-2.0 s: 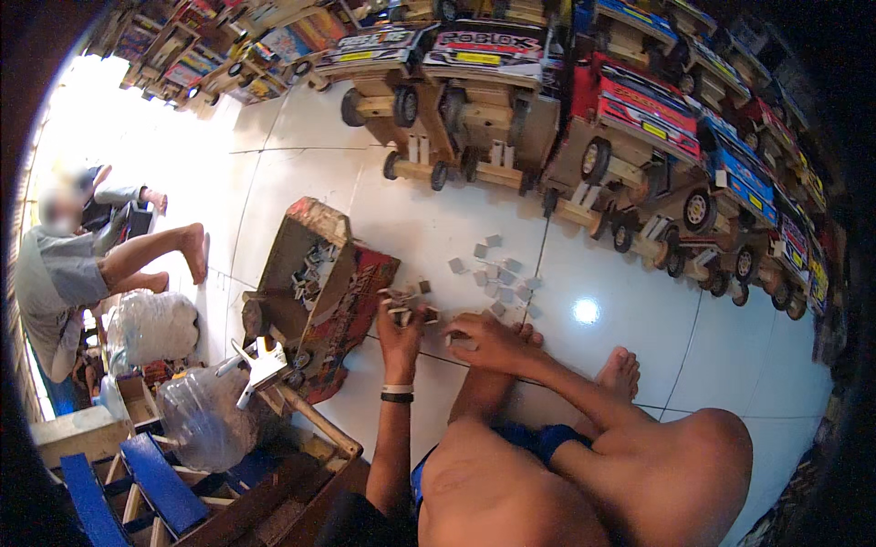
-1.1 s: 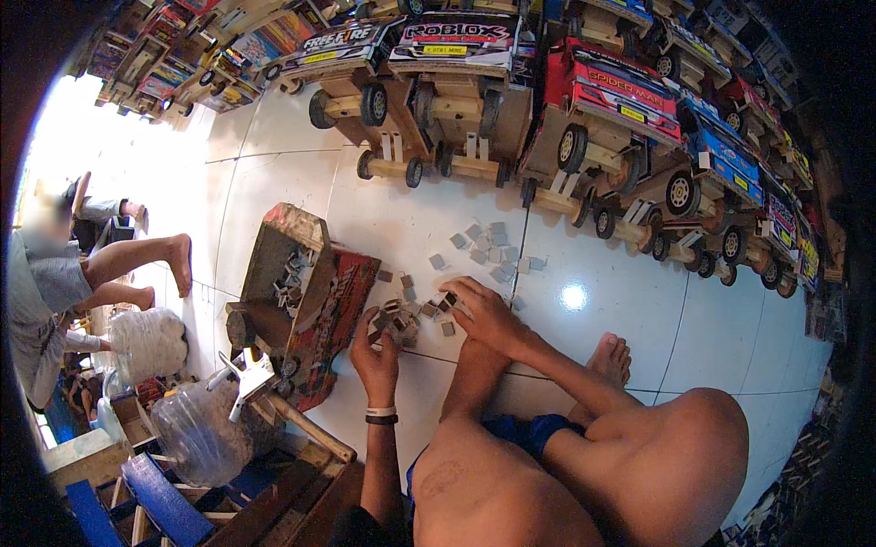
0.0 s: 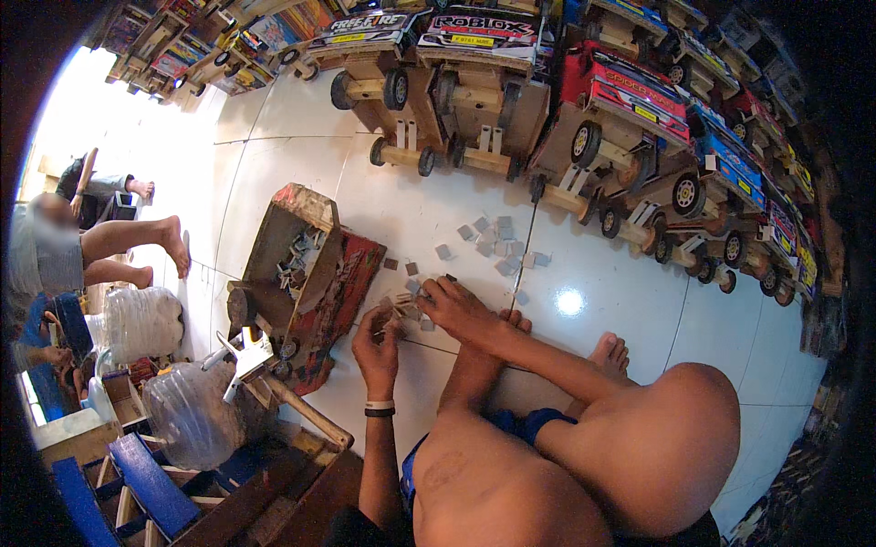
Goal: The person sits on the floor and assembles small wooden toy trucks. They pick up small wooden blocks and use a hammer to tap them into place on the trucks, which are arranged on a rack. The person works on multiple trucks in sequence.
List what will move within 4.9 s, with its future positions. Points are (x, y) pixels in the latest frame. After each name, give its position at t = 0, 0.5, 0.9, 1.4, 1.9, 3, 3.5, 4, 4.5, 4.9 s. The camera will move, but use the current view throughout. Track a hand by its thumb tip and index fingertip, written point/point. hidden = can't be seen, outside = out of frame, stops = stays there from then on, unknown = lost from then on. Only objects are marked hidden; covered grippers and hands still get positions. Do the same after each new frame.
bunch of small grey wooden blocks: (408, 306) (416, 306) (411, 310) (411, 307) (430, 297) (445, 288) (445, 288) (445, 288) (445, 288) (418, 304)
left hand: (397, 322)/(385, 306) (407, 311)/(407, 301) (404, 325)/(390, 307) (387, 316)/(383, 306) (410, 273)/(407, 254) (404, 277)/(394, 257) (432, 257)/(441, 236) (435, 263)/(442, 235) (424, 230)/(427, 212) (393, 308)/(396, 290)
right hand: (435, 308)/(424, 295) (452, 295)/(444, 273) (465, 287)/(460, 268) (451, 297)/(443, 275) (459, 307)/(453, 279) (486, 283)/(477, 270) (474, 291)/(470, 282) (466, 285)/(460, 265) (463, 301)/(457, 290) (460, 311)/(453, 300)

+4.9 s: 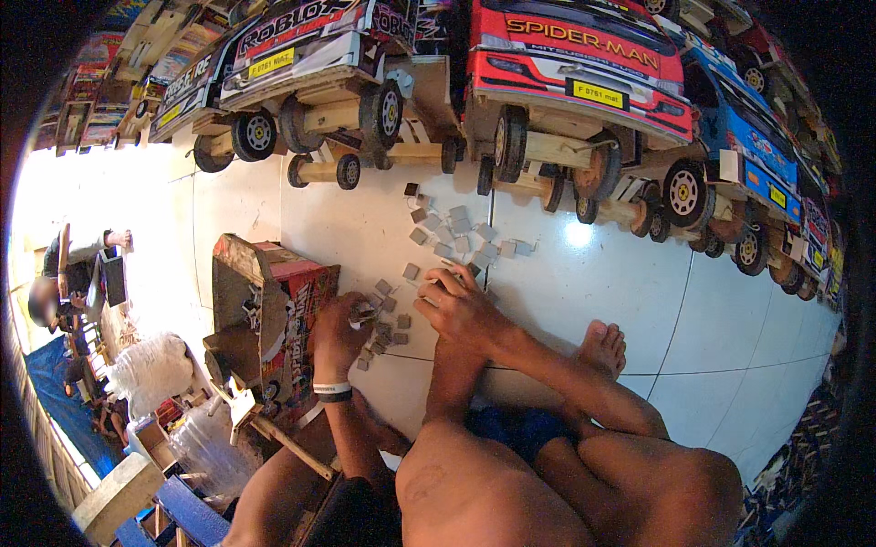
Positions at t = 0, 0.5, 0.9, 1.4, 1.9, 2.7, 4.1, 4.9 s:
bunch of small grey wooden blocks: (381, 323) (379, 324) (379, 323) (410, 311) (444, 276) (418, 318) (401, 326) (411, 318)
left hand: (363, 320)/(363, 302) (352, 326)/(353, 304) (349, 319)/(354, 308) (400, 293)/(414, 284) (459, 296)/(445, 269) (407, 297)/(420, 302) (392, 301)/(406, 299) (397, 290)/(413, 291)
right hand: (429, 316)/(421, 305) (438, 313)/(429, 299) (452, 298)/(444, 285) (491, 263)/(484, 253) (517, 257)/(509, 246) (470, 292)/(468, 276) (414, 218)/(408, 205) (431, 223)/(412, 199)

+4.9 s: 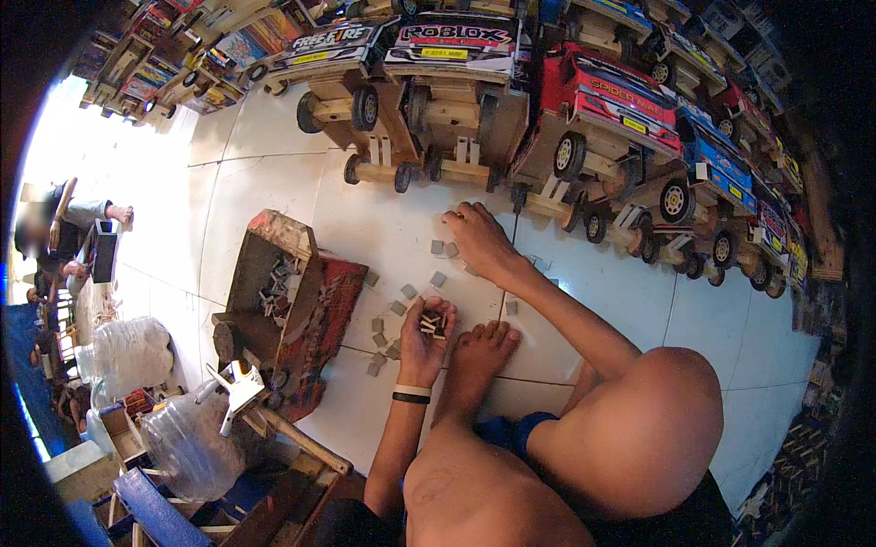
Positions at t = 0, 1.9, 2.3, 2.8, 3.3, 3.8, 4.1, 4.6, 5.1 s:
wooden-handled hammer: (293, 433) (293, 433) (293, 433) (293, 433) (293, 433) (290, 432) (263, 455) (285, 431) (723, 259)
bunch of small grey wooden blocks: (433, 323) (451, 282) (444, 285) (466, 263) (454, 249) stops
left hand: (418, 298)/(434, 300) (362, 373)/(350, 351) (438, 359)/(372, 327) (464, 308)/(421, 264) (451, 290)/(410, 252) (294, 448)/(300, 425) (276, 468)/(293, 462) (361, 439)/(352, 434) (560, 334)/(561, 292)
right hand: (456, 241)/(443, 217) (520, 317)/(516, 308) (502, 304)/(520, 252) (508, 281)/(514, 242) (490, 287)/(493, 242) (514, 301)/(501, 294) (485, 327)/(471, 325) (495, 346)/(479, 336) (685, 306)/(660, 257)

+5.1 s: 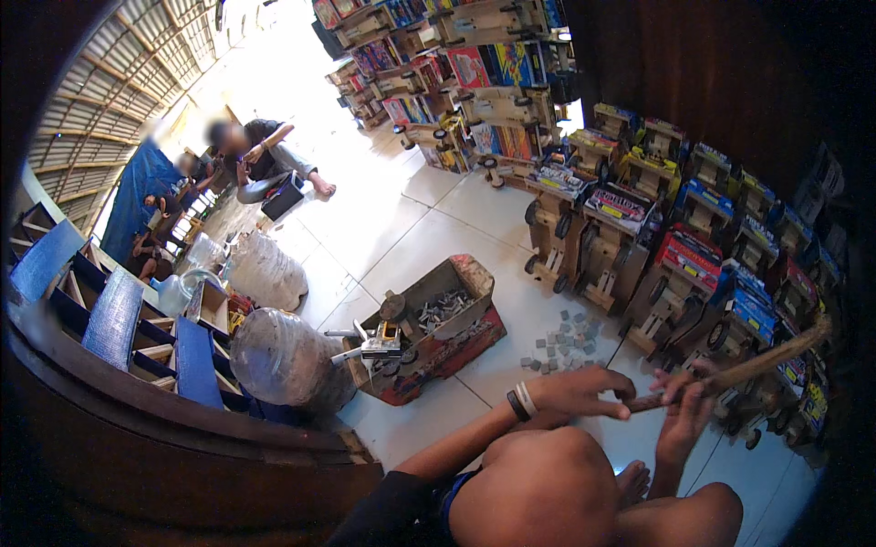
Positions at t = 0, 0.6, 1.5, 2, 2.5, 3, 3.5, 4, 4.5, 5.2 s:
wooden-handled hammer: (739, 372) (720, 393) (708, 346) (717, 333) (729, 288) (692, 174) (669, 208) (649, 222) (609, 213) (607, 210)
small grey square block: hidden hidden hidden hidden (522, 360) (546, 148) (579, 166) (586, 177) stops
left hand: (616, 411)/(628, 387) (535, 364)/(541, 337) (511, 355)/(513, 349) (518, 377)/(520, 366) (526, 365)/(523, 355) (533, 166)/(540, 159) (574, 168)/(577, 170) (584, 177)/(584, 181) stops
right hand: (700, 385)/(693, 359) (660, 437)/(649, 414) (628, 412)/(615, 389) (646, 382)/(634, 370) (675, 339)/(662, 334) (705, 261)/(695, 259) (677, 277)/(669, 280) (661, 297)/(664, 273) (638, 298)/(638, 235) (641, 290)/(637, 232)

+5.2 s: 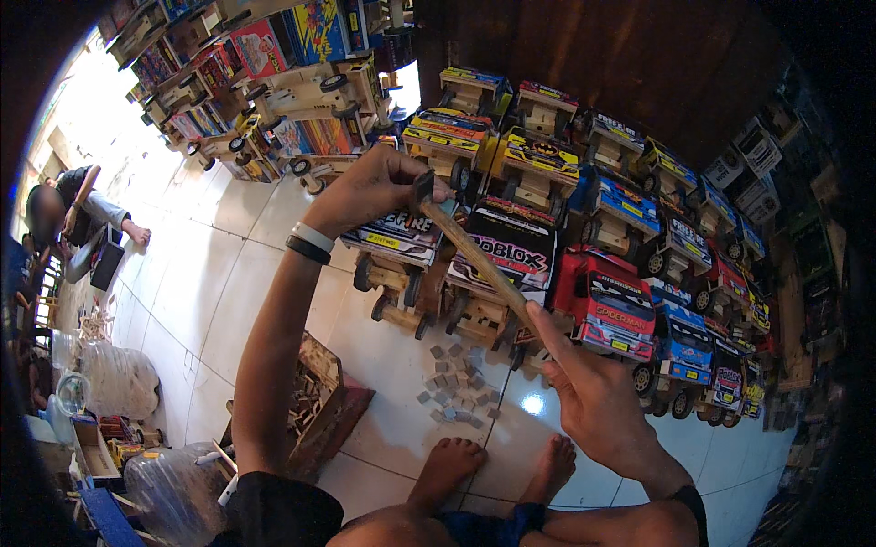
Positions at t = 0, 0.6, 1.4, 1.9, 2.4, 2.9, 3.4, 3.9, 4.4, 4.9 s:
wooden-handled hammer: (486, 271) (488, 264) (484, 258) (477, 271) (563, 257) (591, 267) (650, 276) (650, 295) (600, 315) (587, 308)
small grey square block: hidden hidden hidden hidden hidden (412, 391) (429, 338) (545, 249) (542, 244) (545, 235)
left hand: (437, 200)/(437, 196) (443, 199)/(437, 186) (437, 194)/(442, 194) (437, 194)/(444, 191) (399, 370)/(402, 367) (416, 399)/(413, 379) (422, 336)/(425, 316) (548, 236)/(542, 230) (539, 233)/(533, 230) (532, 227)/(532, 228)
right hand: (550, 375)/(541, 305) (559, 369)/(544, 300) (561, 366)/(540, 296) (556, 369)/(532, 298) (591, 385)/(605, 314) (604, 393)/(620, 319) (633, 401)/(653, 337) (636, 408)/(656, 350) (617, 423)/(634, 363) (610, 423)/(629, 364)

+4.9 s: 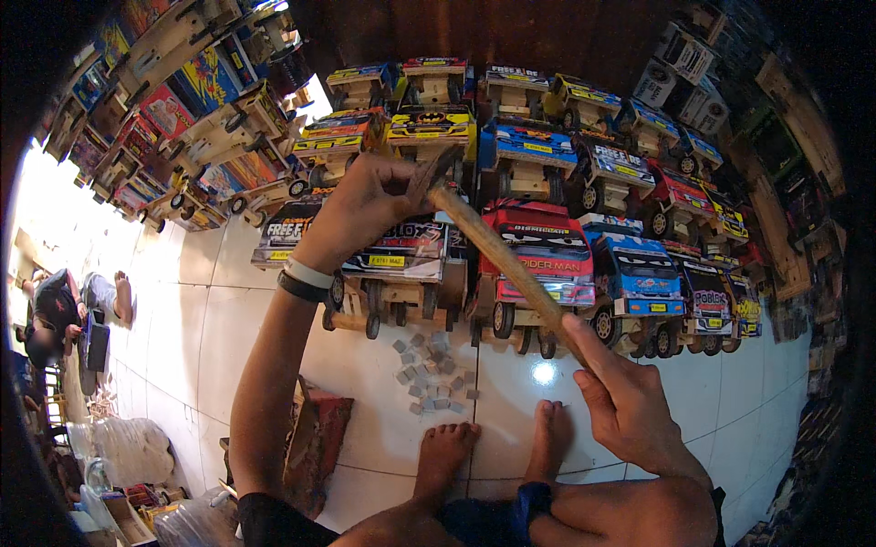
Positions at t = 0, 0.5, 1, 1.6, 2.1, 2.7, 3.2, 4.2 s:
wooden-handled hammer: (506, 265) (501, 269) (494, 271) (568, 241) (604, 212) (702, 259) (754, 309) (653, 330)
small grey square block: hidden hidden hidden hidden (393, 378) (390, 369) (498, 314) (569, 234)
left hand: (430, 199)/(434, 200) (435, 199)/(428, 199) (436, 191)/(438, 194) (394, 207)/(401, 189) (402, 382)/(391, 363) (390, 380)/(384, 357) (483, 330)/(485, 291) (573, 224)/(565, 226)
right hand: (573, 382)/(567, 314) (573, 373)/(562, 307) (576, 374)/(556, 310) (608, 362)/(615, 292) (606, 365)/(634, 294) (661, 391)/(699, 319) (709, 403)/(736, 351) (645, 429)/(666, 377)

